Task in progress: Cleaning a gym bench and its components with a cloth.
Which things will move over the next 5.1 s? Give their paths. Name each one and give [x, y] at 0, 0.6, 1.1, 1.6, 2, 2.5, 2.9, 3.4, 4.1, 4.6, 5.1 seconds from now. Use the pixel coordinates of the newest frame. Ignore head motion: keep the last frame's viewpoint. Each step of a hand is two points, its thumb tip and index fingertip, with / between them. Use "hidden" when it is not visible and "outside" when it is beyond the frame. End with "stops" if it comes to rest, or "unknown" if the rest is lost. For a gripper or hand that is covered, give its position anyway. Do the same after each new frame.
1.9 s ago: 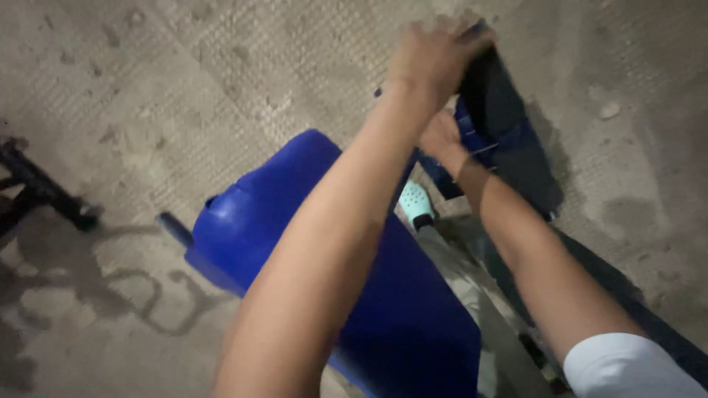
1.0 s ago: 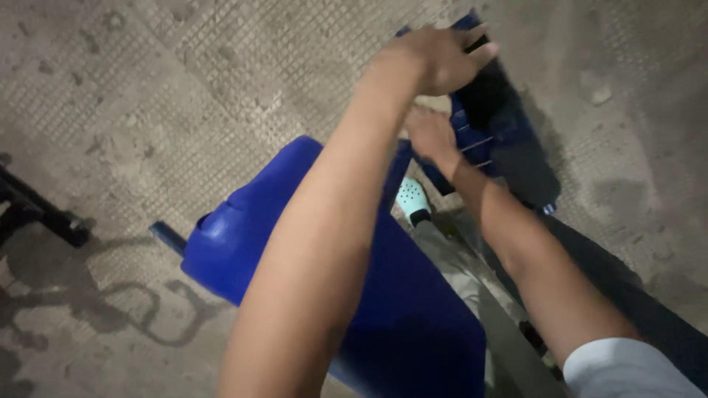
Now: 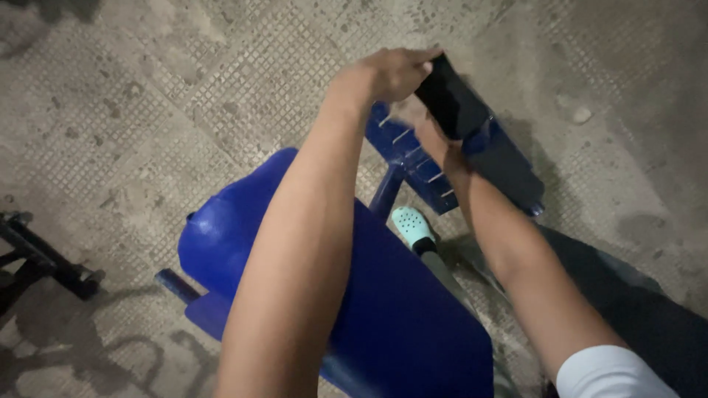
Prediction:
beige cleaning cloth: [407, 111] [432, 164] [458, 167] [424, 181] [475, 119] [424, 181] [429, 176] [302, 280] [271, 226] [250, 233] [251, 229]
left hand: [425, 67]/[441, 47] [422, 75]/[444, 45] [459, 152]/[493, 126] [452, 154]/[497, 121] [444, 137]/[479, 114] [464, 92]/[480, 56] [393, 270]/[372, 233] [270, 308]/[249, 260] [283, 235]/[262, 237] [266, 235]/[232, 228] [277, 229]/[239, 226]
right hand: [412, 127]/[412, 117] [432, 191]/[418, 174] [422, 185]/[416, 165] [431, 188]/[425, 172] [443, 156]/[444, 147] [430, 181]/[434, 180] [422, 195]/[442, 162] [304, 261]/[294, 254] [246, 245]/[228, 229] [238, 250]/[220, 229] [216, 240]/[202, 222]

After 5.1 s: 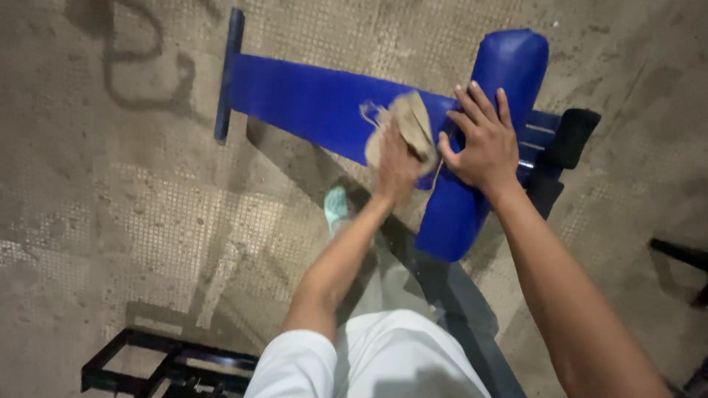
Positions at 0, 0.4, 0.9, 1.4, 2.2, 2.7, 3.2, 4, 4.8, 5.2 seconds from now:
beige cleaning cloth: [405, 133] [412, 135] [414, 128] [394, 117] [359, 93] [353, 86] [338, 87] [347, 84] [358, 76] [323, 76]
left hand: [419, 156]/[402, 121] [433, 149]/[431, 118] [438, 139]/[432, 106] [412, 107]/[398, 80] [366, 79]/[354, 60] [362, 75]/[350, 56] [343, 73]/[330, 58] [358, 79]/[344, 56] [373, 56]/[371, 55] [332, 65]/[322, 52]
right hand: [441, 137]/[449, 115] [439, 133]/[447, 112] [439, 134]/[446, 115] [415, 142]/[422, 120] [375, 109]/[383, 75] [371, 105]/[381, 70] [371, 102]/[385, 63] [369, 96]/[383, 59] [368, 105]/[383, 68] [363, 100]/[374, 62]

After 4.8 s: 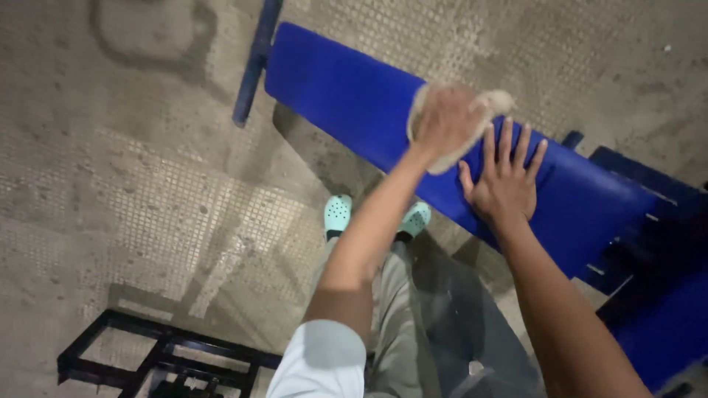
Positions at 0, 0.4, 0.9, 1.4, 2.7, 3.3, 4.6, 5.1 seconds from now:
beige cleaning cloth: [451, 124] [401, 105] [427, 175] [393, 187] [366, 159] [361, 151] [383, 117] [381, 110]
left hand: [482, 108]/[474, 101] [417, 96]/[407, 73] [447, 189]/[420, 174] [404, 191]/[379, 182] [370, 158]/[350, 158] [364, 151]/[344, 149] [398, 105]/[391, 85] [401, 90]/[391, 78]
right hand: [460, 169]/[492, 130] [458, 164]/[487, 124] [459, 175]/[474, 134] [425, 210]/[415, 181] [387, 182]/[380, 158] [397, 189]/[394, 159] [399, 180]/[399, 146] [394, 173]/[405, 131]

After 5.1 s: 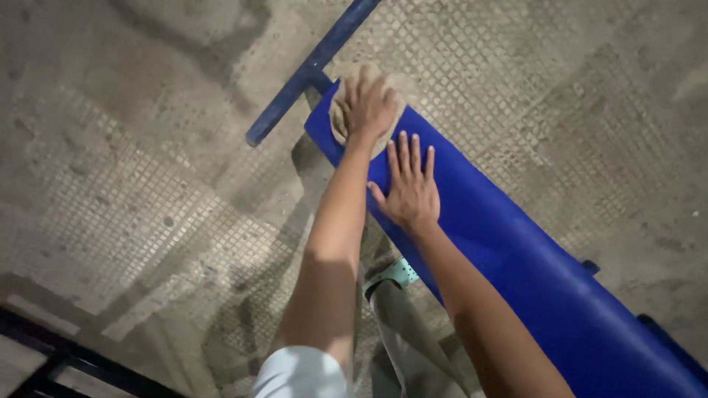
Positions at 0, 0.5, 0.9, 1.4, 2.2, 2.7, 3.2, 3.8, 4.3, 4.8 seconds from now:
beige cleaning cloth: [367, 106] [419, 135] [443, 137] [389, 124] [360, 103] [336, 77] [270, 71] [294, 110] [289, 119] [275, 111]
left hand: [397, 91]/[388, 74] [460, 138]/[451, 133] [483, 138]/[473, 127] [410, 118]/[375, 106] [377, 92]/[354, 74] [345, 63]/[333, 51] [270, 67]/[269, 66] [294, 113]/[287, 115] [275, 117]/[270, 120] [274, 116]/[263, 126]
right hand: [371, 184]/[397, 139] [468, 196]/[504, 169] [481, 185]/[507, 170] [485, 185]/[512, 167] [421, 167]/[420, 129] [342, 117]/[337, 68] [293, 88]/[276, 63] [304, 93]/[296, 89] [287, 111]/[286, 95] [279, 93]/[273, 86]

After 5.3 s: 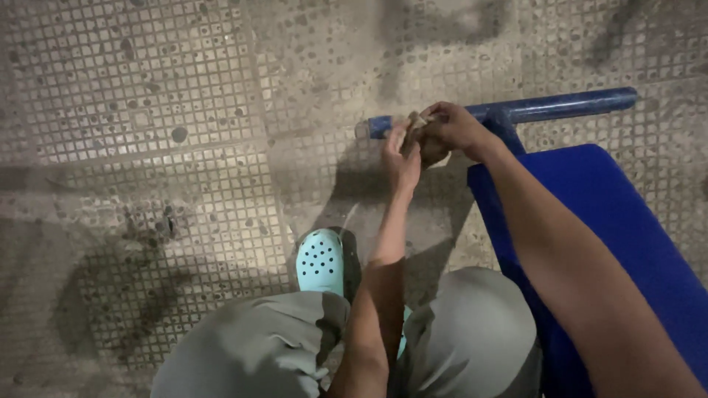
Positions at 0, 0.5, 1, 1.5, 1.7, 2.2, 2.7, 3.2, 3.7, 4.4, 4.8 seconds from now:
beige cleaning cloth: [423, 137] [406, 126] [422, 131] [403, 126] [460, 122] [425, 125] [449, 111] [509, 123] [515, 124] [544, 98] [564, 108]
left hand: [416, 139]/[402, 121] [399, 125]/[394, 105] [427, 133]/[423, 108] [413, 128]/[415, 105] [481, 127]/[485, 102] [426, 127]/[427, 107] [457, 108]/[462, 90] [504, 130]/[516, 127] [518, 130]/[521, 127] [533, 116]/[545, 90] [566, 116]/[569, 97]
right hand: [422, 130]/[420, 117] [439, 118]/[443, 97] [445, 111]/[452, 99] [495, 75]/[500, 70] [526, 76]/[538, 68] [538, 74]/[549, 65] [552, 130]/[556, 122] [566, 127]/[559, 119] [575, 137]/[576, 123] [583, 135]/[590, 129] [564, 131]/[572, 129]

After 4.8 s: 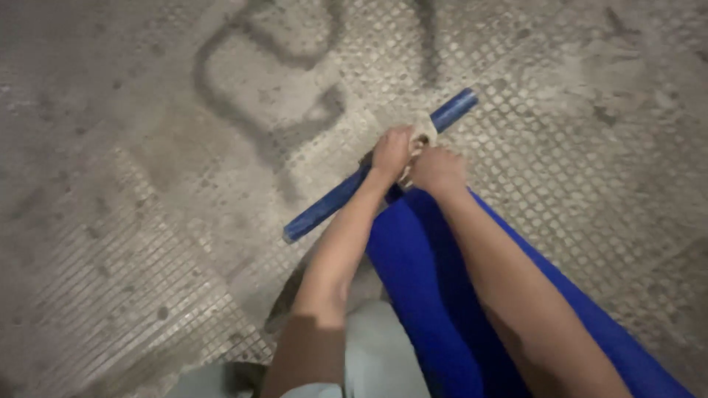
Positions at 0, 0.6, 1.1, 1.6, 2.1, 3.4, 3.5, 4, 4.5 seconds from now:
beige cleaning cloth: [416, 139] [393, 154] [455, 115] [430, 130] [456, 105] [379, 154] [404, 142] [359, 176] [342, 200]
left hand: [421, 143]/[414, 130] [392, 159]/[394, 154] [443, 116]/[448, 107] [424, 137]/[424, 132] [453, 122]/[455, 102] [382, 157]/[378, 149] [404, 150]/[402, 141] [364, 175]/[350, 175] [339, 184]/[322, 186]
right hand: [410, 161]/[421, 154] [408, 168]/[425, 166] [416, 162]/[422, 165] [430, 135]/[439, 140] [426, 128]/[451, 110] [424, 132]/[434, 129] [423, 133]/[431, 128] [431, 126]/[440, 123] [398, 147]/[400, 132]

